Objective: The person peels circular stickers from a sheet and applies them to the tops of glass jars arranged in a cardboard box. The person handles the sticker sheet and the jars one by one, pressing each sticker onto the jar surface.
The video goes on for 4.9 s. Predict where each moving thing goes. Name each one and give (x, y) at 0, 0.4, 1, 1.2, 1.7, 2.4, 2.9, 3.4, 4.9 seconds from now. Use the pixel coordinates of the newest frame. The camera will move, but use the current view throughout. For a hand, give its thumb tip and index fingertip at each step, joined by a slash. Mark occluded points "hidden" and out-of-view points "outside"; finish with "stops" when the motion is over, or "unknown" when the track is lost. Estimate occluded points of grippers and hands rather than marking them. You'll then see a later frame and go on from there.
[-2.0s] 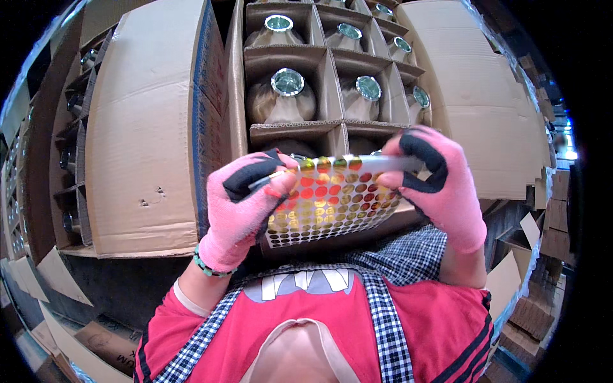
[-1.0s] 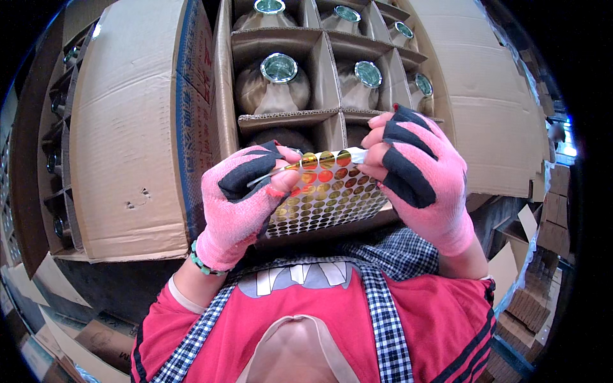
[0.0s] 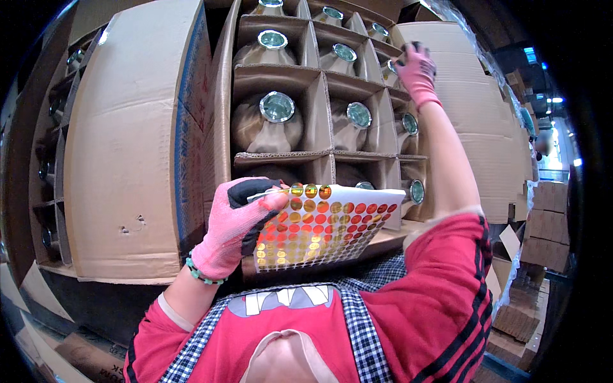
sheet of round gold stickers: (324, 226) (307, 228) (307, 236) (307, 239) (307, 232) (314, 220) (295, 231) (293, 232) (311, 221)
left hand: (282, 198)/(283, 192) (285, 205)/(284, 195) (287, 212)/(282, 204) (285, 210)/(282, 203) (276, 199)/(274, 192) (279, 195)/(277, 188) (279, 200)/(275, 191) (282, 201)/(277, 192) (289, 200)/(286, 195)
right hand: (398, 55)/(400, 48) (340, 203)/(347, 178) (347, 203)/(346, 186) (341, 203)/(330, 186) (340, 172)/(340, 158) (337, 50)/(330, 37) (308, 192)/(309, 172) (303, 196)/(309, 178) (274, 38)/(276, 23)

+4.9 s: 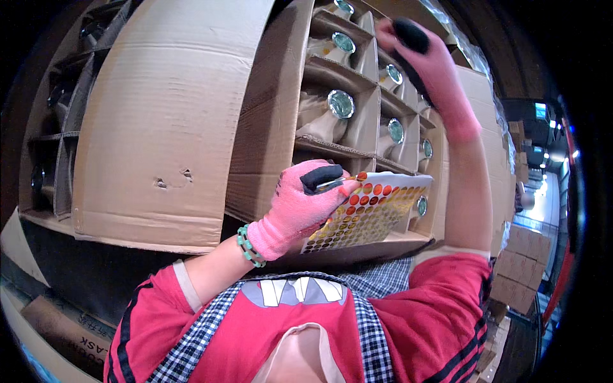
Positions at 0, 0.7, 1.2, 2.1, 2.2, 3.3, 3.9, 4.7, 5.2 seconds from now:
sheet of round gold stickers: (366, 211) (362, 257) (390, 261) (399, 254) (399, 256) (392, 262) (395, 260) (397, 263) (397, 273)
left hand: (352, 189)/(345, 184) (363, 237)/(359, 225) (384, 249)/(387, 237) (391, 237)/(390, 228) (391, 237)/(390, 229) (395, 241)/(396, 228) (403, 246)/(403, 228) (399, 248)/(398, 235) (393, 270)/(396, 257)
right hand: (374, 50)/(374, 37) (387, 243)/(396, 222) (408, 248)/(415, 239) (420, 154)/(423, 148) (417, 151)/(420, 145) (409, 242)/(414, 234) (417, 243)/(421, 237) (411, 246)/(419, 243) (405, 264)/(413, 255)

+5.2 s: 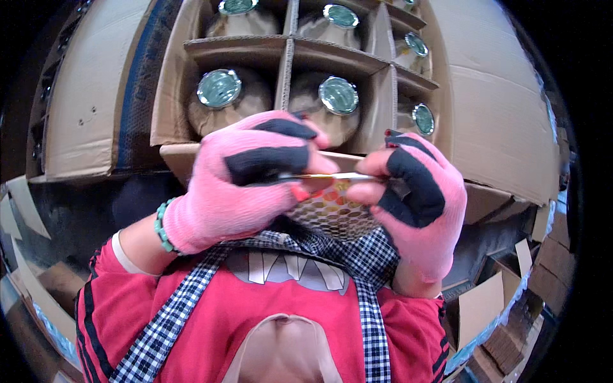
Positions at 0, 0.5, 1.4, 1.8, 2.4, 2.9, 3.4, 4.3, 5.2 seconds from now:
sheet of round gold stickers: (333, 204) (285, 220) (284, 200) (280, 195) (281, 199) (308, 189) (289, 183) (259, 157) (297, 170)
left hand: (316, 192)/(324, 168) (260, 216)/(267, 189) (267, 197)/(275, 169) (268, 202)/(271, 182) (273, 198)/(275, 182) (273, 167)/(275, 163) (255, 165)/(263, 159) (248, 146)/(265, 146) (261, 170)/(270, 167)
right hand: (362, 191)/(373, 169) (306, 209)/(312, 185) (311, 201)/(313, 175) (303, 196)/(306, 178) (313, 204)/(309, 184) (331, 27)/(330, 16) outside (264, 121)/(257, 106) outside

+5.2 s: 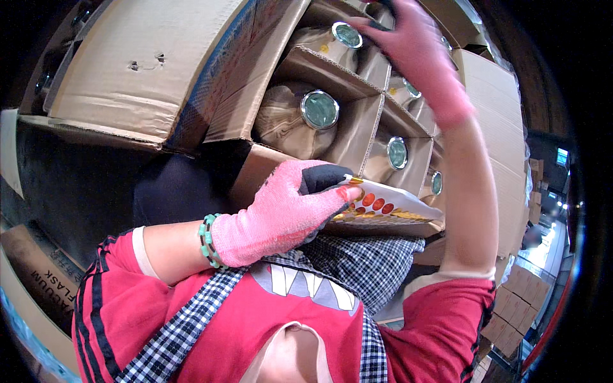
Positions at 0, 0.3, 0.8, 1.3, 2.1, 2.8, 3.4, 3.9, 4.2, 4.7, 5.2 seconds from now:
sheet of round gold stickers: (381, 203) (362, 194) (358, 197) (369, 197) (369, 237) (369, 225) (383, 200) (384, 209) (374, 207) (379, 236) (370, 225)
left hand: (358, 196)/(350, 193) (354, 188)/(349, 182) (351, 192)/(350, 181) (345, 198)/(350, 183) (350, 215)/(345, 213) (338, 197)/(334, 187) (332, 190)/(335, 159) (336, 205)/(340, 174) (326, 203)/(337, 174) (356, 237)/(346, 211) (323, 197)/(327, 187)
right hand: (361, 29)/(369, 5) (380, 189)/(387, 172) (367, 200)/(379, 191) (366, 200)/(377, 185) (451, 191)/(452, 187) (439, 196)/(456, 181) (422, 224)/(439, 203) (411, 243)/(426, 227) (397, 232)/(418, 213) (411, 244)/(416, 234) (410, 238)/(416, 219)

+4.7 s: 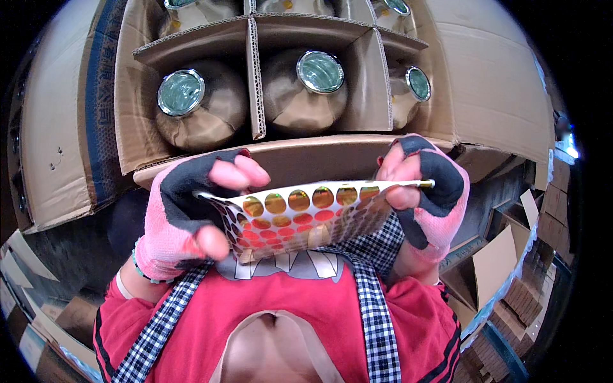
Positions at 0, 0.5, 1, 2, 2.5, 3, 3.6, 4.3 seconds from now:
sheet of round gold stickers: (302, 216) (300, 197) (299, 199) (294, 193) (287, 236) (277, 224) (275, 195) (320, 236)
round gold sticker: hidden hidden hidden hidden (287, 109) (313, 101) stops
left hand: (234, 243)/(241, 199) (219, 188)/(219, 175) (219, 185)/(218, 171) (224, 177)/(222, 166) (247, 224)/(263, 210) (223, 215)/(231, 200) (210, 182)/(212, 165) (273, 269)/(290, 248)
right hand: (382, 203)/(388, 184) (390, 188)/(381, 159) (385, 193)/(383, 168) (387, 173)/(391, 157) (315, 104)/(310, 95) (379, 119)/(389, 87) (370, 165)/(381, 152) (195, 127)/(190, 119)

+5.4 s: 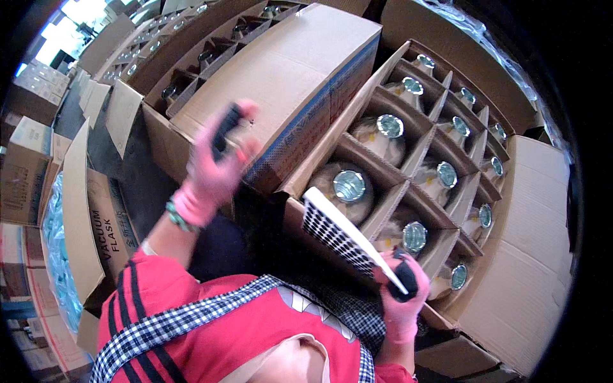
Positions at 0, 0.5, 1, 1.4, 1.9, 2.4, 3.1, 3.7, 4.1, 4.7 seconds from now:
sheet of round gold stickers: (340, 235) (328, 275) (306, 315) (299, 302) (235, 292) (190, 181) (254, 210) (219, 210) (203, 209) (203, 199)
wide cardboard box flap with two punctures: (273, 81) (270, 61) (362, 119) stops
long plain cardboard box flap: (187, 46) (187, 46) (187, 46) (187, 46) (187, 46) (187, 46) (191, 15) (156, 48) stops
flap of vacuum flask carton with blue plastic: (80, 211) (80, 211) (80, 211) (80, 211) (82, 227) (90, 253) (39, 282) stops
left hand: (262, 145)/(253, 111) (165, 75)/(151, 76) (335, 248)/(339, 228) (170, 172)/(168, 156) (112, 262)/(99, 249) (119, 322)/(106, 304) (144, 103)/(137, 72) (100, 121)/(97, 123) (113, 109)/(125, 109) (112, 124)/(125, 124)
right hand: (378, 280)/(383, 269) (361, 295)/(363, 285) (345, 317)/(343, 306) (349, 300)/(347, 299) (279, 308)/(275, 300) (202, 186)/(208, 189) (290, 206)/(298, 206) (261, 208)/(264, 199) (239, 205)/(239, 197) (231, 193)/(233, 184)

